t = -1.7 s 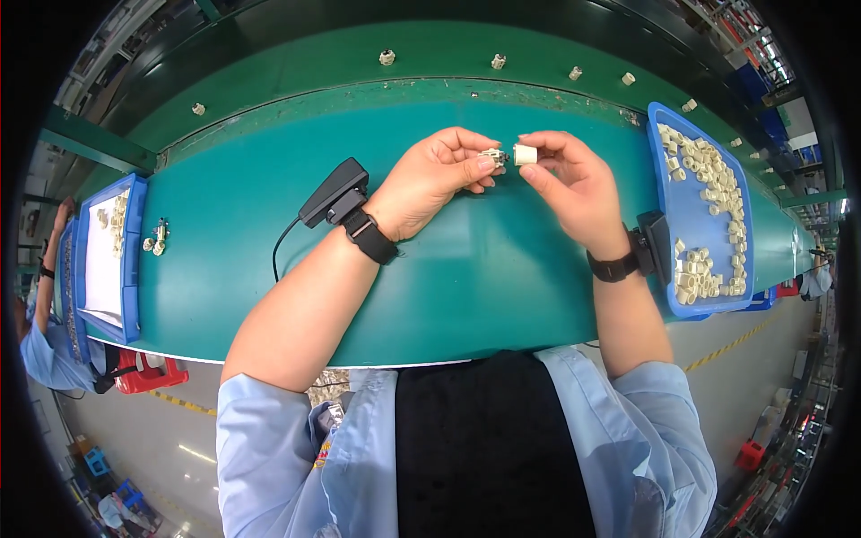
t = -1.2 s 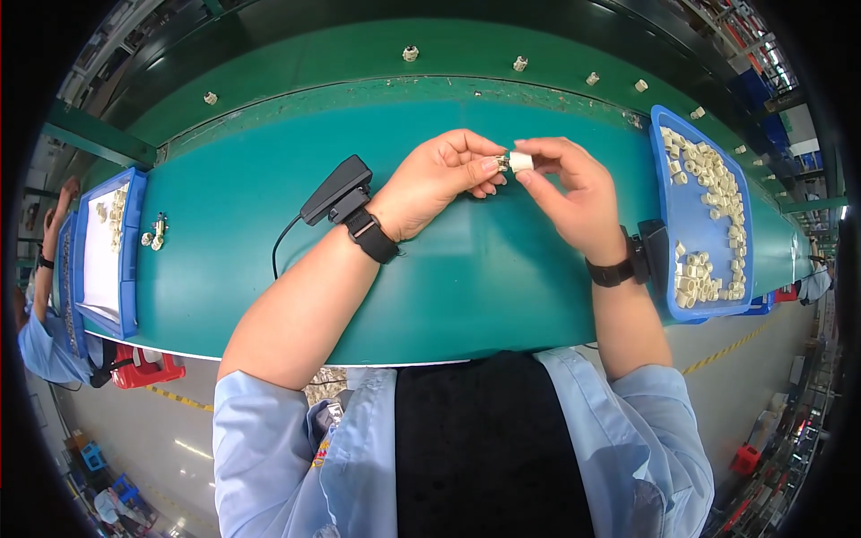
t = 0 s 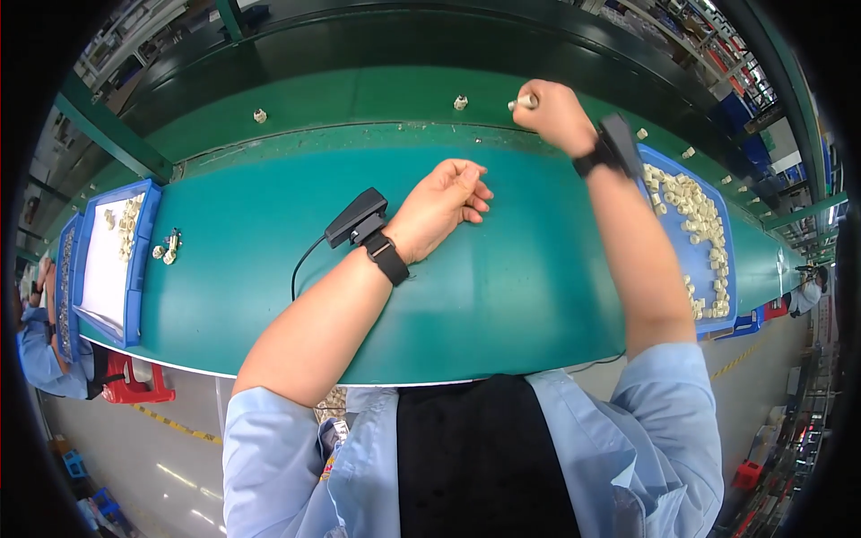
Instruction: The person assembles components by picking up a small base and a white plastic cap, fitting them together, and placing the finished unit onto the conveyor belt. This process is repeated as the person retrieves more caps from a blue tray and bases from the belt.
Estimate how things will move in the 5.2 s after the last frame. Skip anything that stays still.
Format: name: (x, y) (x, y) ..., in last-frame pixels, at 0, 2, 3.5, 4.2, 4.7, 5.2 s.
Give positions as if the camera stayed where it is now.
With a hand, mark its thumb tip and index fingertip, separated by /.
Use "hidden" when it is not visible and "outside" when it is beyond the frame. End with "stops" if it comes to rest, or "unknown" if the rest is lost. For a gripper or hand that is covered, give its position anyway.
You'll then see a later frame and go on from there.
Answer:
small white base with metal contacts: (515, 105) (607, 130) stops
white plastic cap: (529, 101) (613, 124) stops
small white base with metal contacts: (460, 102) (460, 102) (473, 188) (462, 176) stops
white plastic cap: hidden hidden (651, 198) (511, 175) (495, 176) (510, 167)
right hand: (517, 110)/(522, 103) (506, 212)/(506, 196) (646, 204)/(649, 195) (521, 189)/(512, 154) (499, 193)/(492, 168) (514, 176)/(504, 161)

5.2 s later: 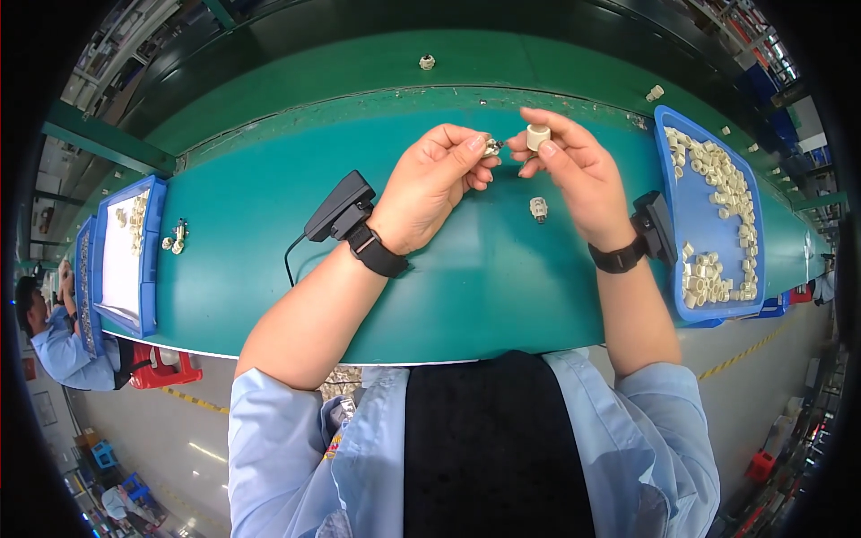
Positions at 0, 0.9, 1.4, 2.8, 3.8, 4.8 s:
small white base with metal contacts: (490, 147) (498, 163) (499, 167) (584, 80) (663, 108) (663, 108)
white plastic cap: (538, 137) (514, 161) (515, 167) (589, 74) (668, 101) (668, 101)
small white base with metal contacts: (426, 62) (426, 62) (426, 62) (426, 62) (479, 146) (476, 142)
white plastic cap: hidden hidden hidden hidden (673, 134) (511, 144)
left hand: (475, 138)/(485, 143) (495, 161)/(492, 155) (494, 171)/(491, 161) (460, 127)/(466, 135) (473, 136)/(480, 137) (471, 134)/(478, 132)
right hand: (542, 144)/(531, 126) (520, 174)/(517, 151) (519, 179)/(517, 155) (582, 67)/(593, 61) (671, 136)/(672, 127) (517, 129)/(507, 129)

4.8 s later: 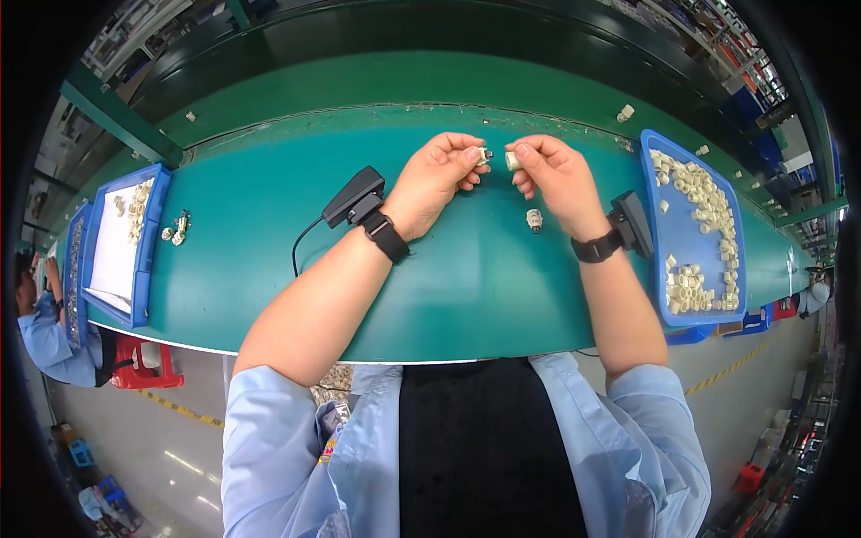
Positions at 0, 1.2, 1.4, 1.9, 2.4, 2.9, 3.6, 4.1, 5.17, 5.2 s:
small white base with metal contacts: (482, 156) (518, 186) (520, 187) (512, 174) (536, 76) (575, 95) stops
white plastic cap: (513, 160) (541, 177) (540, 179) (531, 169) (528, 64) (693, 153) stops
small white base with metal contacts: (534, 219) (534, 219) (534, 219) (534, 219) (534, 219) (534, 219) (530, 216) (538, 215) (527, 258) (528, 258)
white plastic cap: hidden hidden hidden hidden hidden hidden (656, 198) (640, 192) (533, 251) (533, 251)
left hand: (477, 149)/(483, 148) (511, 202)/(501, 195) (505, 199)/(506, 199) (503, 186)/(500, 177) (499, 163)/(480, 131) (488, 172)/(483, 150) (527, 226)/(526, 211) (524, 199)/(532, 203) (509, 233)/(508, 232) (508, 233)/(507, 229)
right hand: (520, 146)/(510, 146) (533, 157)/(540, 178) (536, 159)/(543, 181) (523, 180)/(515, 164) (540, 77)/(541, 76) (567, 77)/(580, 63) (661, 207)/(662, 193) (657, 181)/(634, 169) (532, 269)/(527, 240) (530, 268)/(525, 239)

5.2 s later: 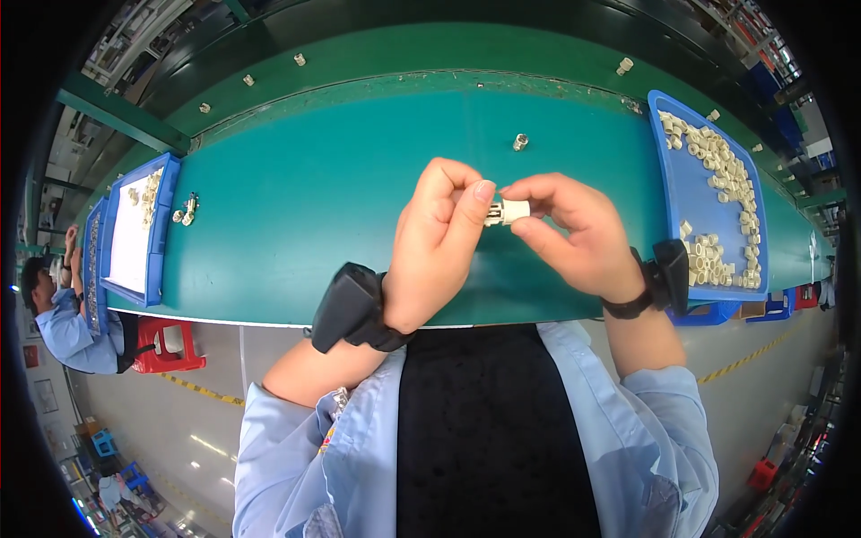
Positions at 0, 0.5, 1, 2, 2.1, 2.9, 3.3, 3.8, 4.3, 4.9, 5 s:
small white base with metal contacts: (494, 214) (498, 106) (545, 59) (466, 114) (465, 121) (481, 214) (478, 227) (478, 202) (526, 41) (582, 64) (582, 64)
white plastic cap: (517, 211) (517, 105) (558, 54) hidden hidden (523, 218) (502, 228) (499, 203) (540, 34) (595, 27) (595, 27)
small white base with metal contacts: (300, 59) (300, 59) (300, 59) (300, 59) (300, 59) (300, 59) (300, 59) (300, 59) (300, 59) (449, 33) (449, 34)
left hand: (485, 192)/(488, 189) (490, 101)/(485, 89) (499, 120)/(494, 109) (451, 105)/(468, 105) (450, 110)/(470, 110) (484, 227)/(458, 166) (481, 239)/(458, 200) (481, 219)/(462, 170) (480, 130)/(464, 86) (452, 45)/(438, 32) (455, 45)/(444, 34)
right hand: (514, 230)/(506, 199) (506, 116)/(506, 105) (556, 55)/(563, 55) (508, 108)/(500, 93) (515, 109)/(505, 93) (535, 228)/(536, 182) (516, 235)/(515, 194) (506, 222)/(496, 180) (539, 52)/(539, 43) (610, 53)/(618, 42) (639, 77)/(644, 67)

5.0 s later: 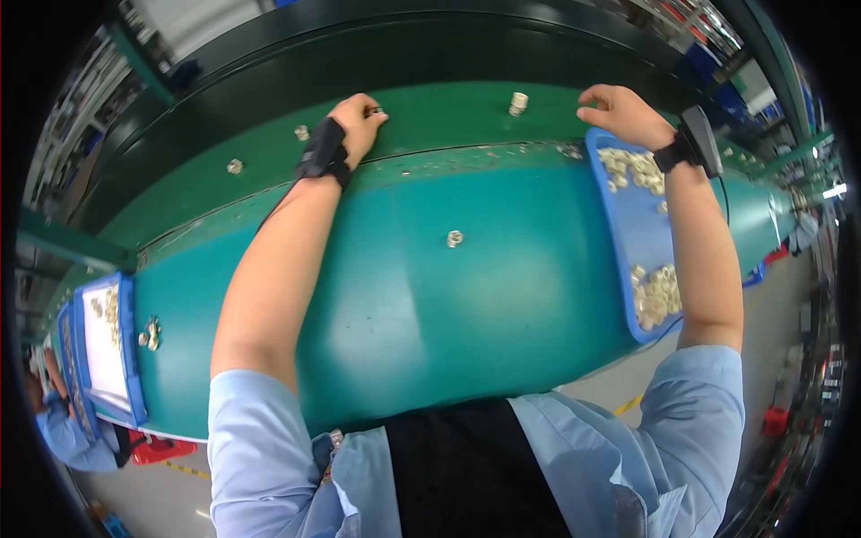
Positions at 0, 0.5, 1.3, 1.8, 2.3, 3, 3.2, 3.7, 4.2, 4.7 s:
small white base with metal contacts: (375, 112) (458, 133) (486, 130) (489, 133) (484, 136) (474, 134) (471, 137) (464, 143) (465, 137) (526, 107)
white plastic cap: hidden (632, 173) (506, 116) (500, 125) (493, 131) (485, 128) (480, 130) (473, 138) (478, 133) (528, 100)
small white base with metal contacts: (301, 132) (301, 132) (301, 132) (301, 132) (301, 132) (301, 132) (301, 132) (301, 132) (301, 132) (459, 110)
left hand: (386, 117)/(373, 105) (454, 140)/(445, 126) (490, 144)/(483, 131) (492, 146)/(489, 142) (478, 131)/(486, 139) (471, 126)/(482, 134) (473, 128)/(484, 137) (469, 134)/(483, 135) (473, 125)/(486, 129) (464, 109)/(453, 90)
right hand: (583, 119)/(587, 104) (610, 175)/(605, 162) (511, 117)/(505, 120) (507, 124)/(506, 130) (500, 128)/(500, 134) (501, 128)/(498, 131) (498, 132)/(496, 132) (491, 143)/(488, 137) (492, 152)/(483, 138) (525, 115)/(533, 104)

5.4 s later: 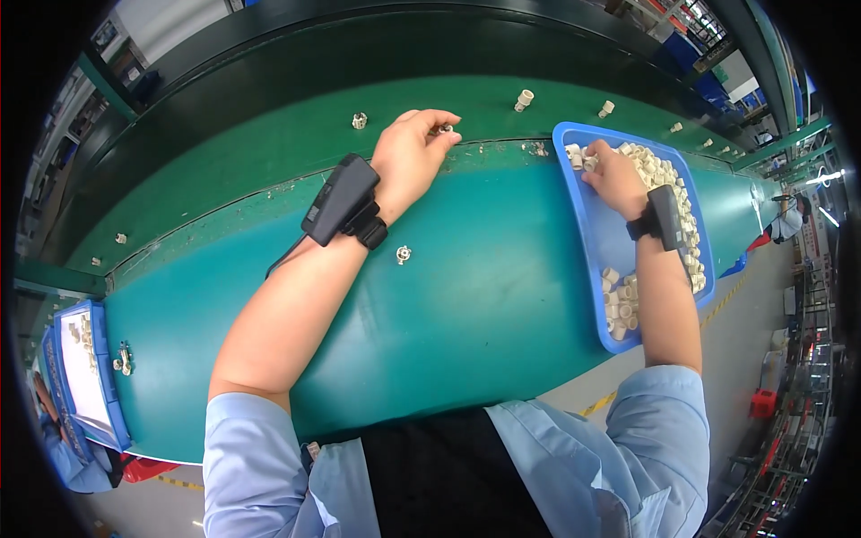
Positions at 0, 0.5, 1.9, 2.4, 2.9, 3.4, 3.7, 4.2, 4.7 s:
small white base with metal contacts: (444, 129) (447, 146) (422, 143) (427, 145) (503, 107) (494, 111) stops
white plastic cap: (589, 161) (493, 128) (418, 138) (430, 141) (504, 98) stops
small white base with metal contacts: (359, 120) (359, 120) (359, 120) (359, 120) (446, 106) (412, 102) (403, 144) (375, 144) (372, 145)
white plastic cap: hidden hidden hidden hidden hidden hidden (555, 151) (425, 126) (427, 118)
left hand: (458, 137)/(450, 123) (463, 156)/(457, 137) (444, 144)/(441, 137) (445, 141)/(438, 120) (451, 107)/(442, 90) (433, 109)/(424, 99) (428, 149)/(422, 136) (406, 143)/(403, 128) (399, 149)/(398, 138)
right hand: (586, 171)/(591, 162) (512, 108)/(501, 122) (462, 127)/(454, 123) (454, 146)/(446, 139) (519, 115)/(524, 102) (558, 152)/(557, 137) (560, 157)/(555, 139) (432, 122)/(424, 122) (428, 118)/(416, 112)

